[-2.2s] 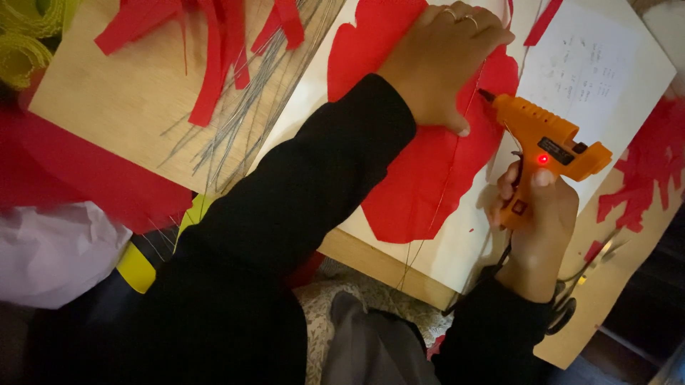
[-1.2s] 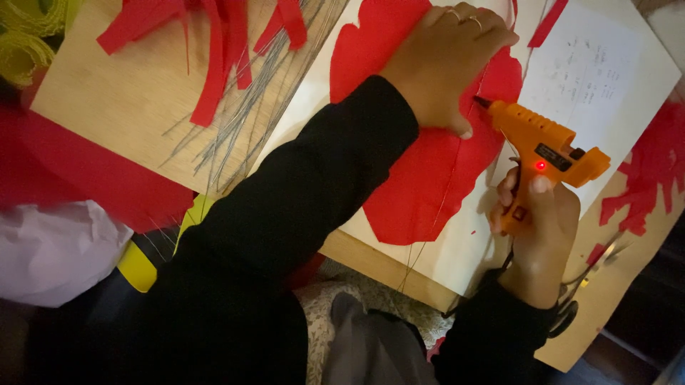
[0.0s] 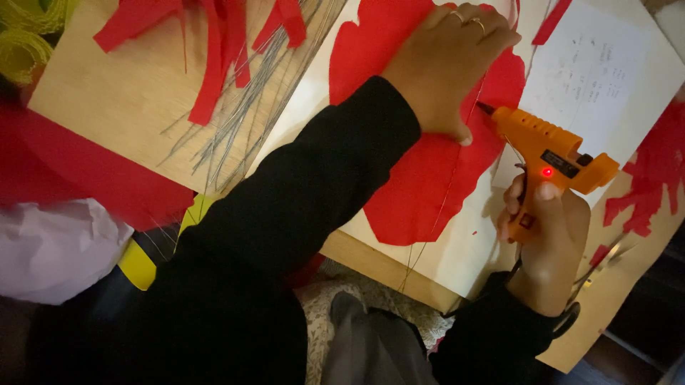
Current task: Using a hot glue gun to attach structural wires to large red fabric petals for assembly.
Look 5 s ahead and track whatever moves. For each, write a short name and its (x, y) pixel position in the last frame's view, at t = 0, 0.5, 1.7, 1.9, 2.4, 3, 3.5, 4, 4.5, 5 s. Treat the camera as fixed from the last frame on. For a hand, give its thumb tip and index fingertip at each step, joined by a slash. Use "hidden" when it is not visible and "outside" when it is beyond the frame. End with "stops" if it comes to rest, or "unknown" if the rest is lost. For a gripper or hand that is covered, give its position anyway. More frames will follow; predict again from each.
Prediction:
orange hot glue gun: (546, 156) (549, 159) (543, 163) (544, 163) (547, 161) (626, 149) (628, 166) (631, 192) stops
narrow red fabric strip: (553, 19) (553, 19) (553, 19) (553, 19) (553, 19) (553, 19) outside (564, 27) (480, 108) (475, 108)
left hand: (465, 144)/(514, 36) (466, 143)/(515, 32) (465, 145)/(515, 32) (463, 146)/(515, 32) (465, 145)/(515, 31) (469, 148)/(522, 32) (464, 150)/outside (464, 150)/(519, 36) (463, 153)/(508, 48) (461, 148)/(508, 49)
right hand: (543, 182)/(509, 195) (544, 182)/(512, 198) (538, 187)/(508, 202) (538, 187)/(508, 204) (541, 186)/(511, 202) (613, 163)/(584, 183) (558, 38)/(524, 21) (587, 72)/(569, 85) (489, 142)/(497, 158) (478, 148)/(481, 147)

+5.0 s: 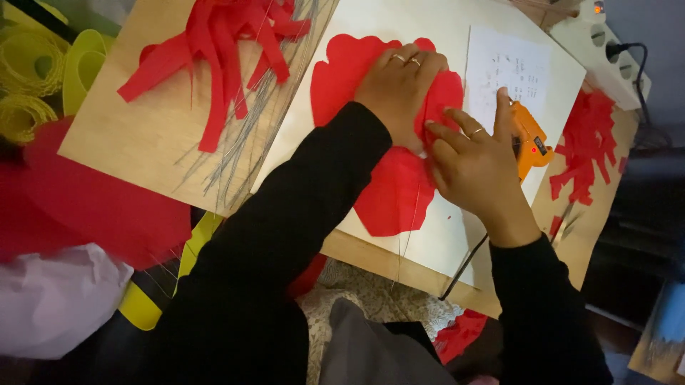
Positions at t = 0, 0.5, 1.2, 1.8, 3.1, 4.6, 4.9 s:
narrow red fabric strip: (426, 118) (425, 119) (427, 123) (432, 115) (464, 120) (478, 109) (470, 117)
left hand: (421, 151)/(441, 70) (422, 151)/(440, 70) (420, 154)/(443, 70) (423, 158)/(455, 40) (427, 157)/(435, 56) (432, 97)/(425, 107) (419, 101)/(433, 108)
right hand: (432, 146)/(435, 145) (436, 169)/(438, 166) (433, 111)/(434, 104) (438, 85)/(440, 81) (450, 179)/(429, 144) (536, 199)/(531, 196) (520, 166)/(523, 176)

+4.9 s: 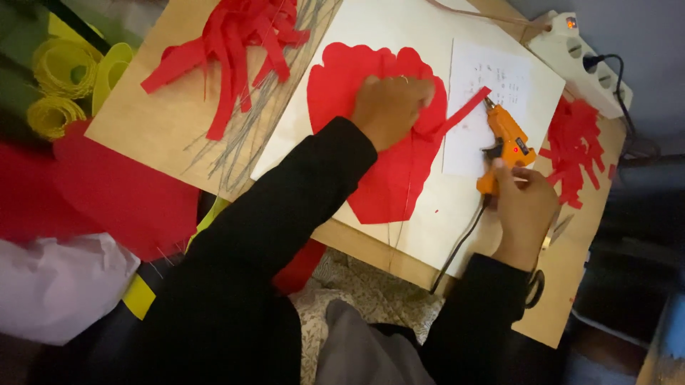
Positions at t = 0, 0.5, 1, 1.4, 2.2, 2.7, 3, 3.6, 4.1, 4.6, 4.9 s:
orange hot glue gun: (510, 142) (530, 147) (598, 165) (524, 159) (469, 143) (465, 141) (461, 141) (457, 139) (456, 140) (459, 145) (459, 146)
narrow red fabric strip: (455, 118) (473, 108) (459, 88) stops
left hand: (407, 103)/(419, 108) (429, 122)/(415, 124) (425, 104)/(422, 98) (427, 99)/(434, 98) (416, 155)/(427, 88) (413, 169)/(425, 88) stops
right hand: (501, 161)/(507, 174) (509, 170)/(511, 183) (540, 192)/(541, 185) (497, 196)/(497, 172) (471, 153)/(449, 167) (472, 152)/(447, 169) (466, 152)/(444, 165) (462, 149)/(442, 164) (462, 151)/(442, 167) (465, 153)/(444, 174) (463, 156)/(443, 174)

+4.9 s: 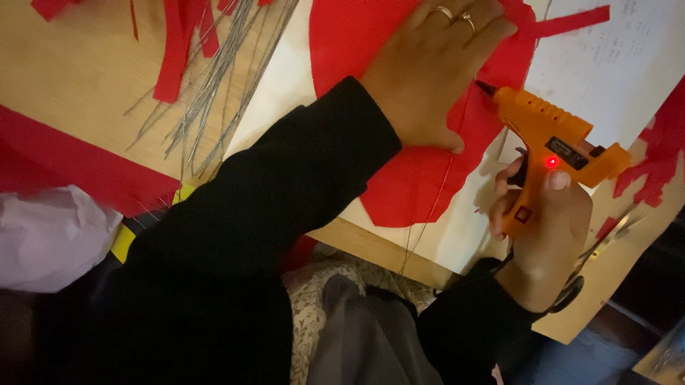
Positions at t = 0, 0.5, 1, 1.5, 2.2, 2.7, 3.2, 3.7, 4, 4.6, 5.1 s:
orange hot glue gun: (551, 147) (551, 148) (548, 153) (548, 155) (549, 160) (550, 161) (552, 166) (548, 168) (545, 171) (543, 172) (545, 180)
right hand: (559, 172)/(507, 174) (562, 171)/(508, 180) (562, 178)/(505, 182) (559, 179)/(503, 184) (559, 183)/(506, 189) (556, 182)/(505, 191) (564, 188)/(504, 196) (557, 189)/(505, 208) (554, 193)/(504, 197) (551, 193)/(504, 198) (553, 201)/(504, 209)

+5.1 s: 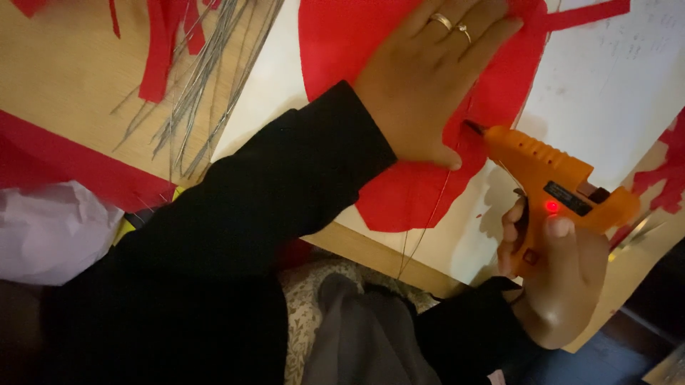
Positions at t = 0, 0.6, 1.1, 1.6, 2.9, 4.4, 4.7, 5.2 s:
orange hot glue gun: (552, 189) (551, 193) (555, 194) (547, 202) (545, 211) (536, 223) stops
left hand: (455, 163)/(515, 18) (455, 166)/(513, 20) (455, 165)/(513, 20) (454, 171)/(513, 22) (452, 177)/(510, 25) (449, 184)/(511, 29) stops
right hand: (560, 214)/(507, 218) (557, 217)/(505, 217) (560, 219)/(507, 218) (552, 229)/(510, 225) (549, 239)/(502, 234) (538, 252)/(500, 245) (533, 250)/(491, 250) (531, 250)/(487, 252)

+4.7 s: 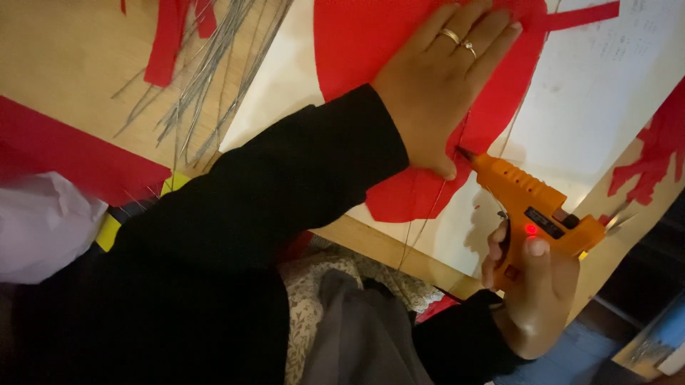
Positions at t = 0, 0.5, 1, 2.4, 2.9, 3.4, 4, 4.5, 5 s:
orange hot glue gun: (532, 213) (531, 213) (533, 217) (543, 225) (593, 190) (609, 144) stops
narrow red fabric strip: (577, 17) (577, 17) (577, 17) (577, 17) (577, 17) (577, 17) (606, 44) hidden hidden
left hand: (451, 176)/(519, 27) (451, 176)/(518, 27) (452, 177)/(519, 26) (454, 176)/(521, 26) (450, 175)/(530, 30) (447, 178)/(545, 34) (448, 177)/(543, 42) (445, 176)/(529, 42) (444, 179)/(534, 34)
right hand: (539, 236)/(493, 238) (536, 236)/(490, 240) (538, 241)/(494, 242) (546, 247)/(505, 238) (618, 210)/(555, 200) (644, 102)/(670, 75) (573, 92)/(568, 85) unknown

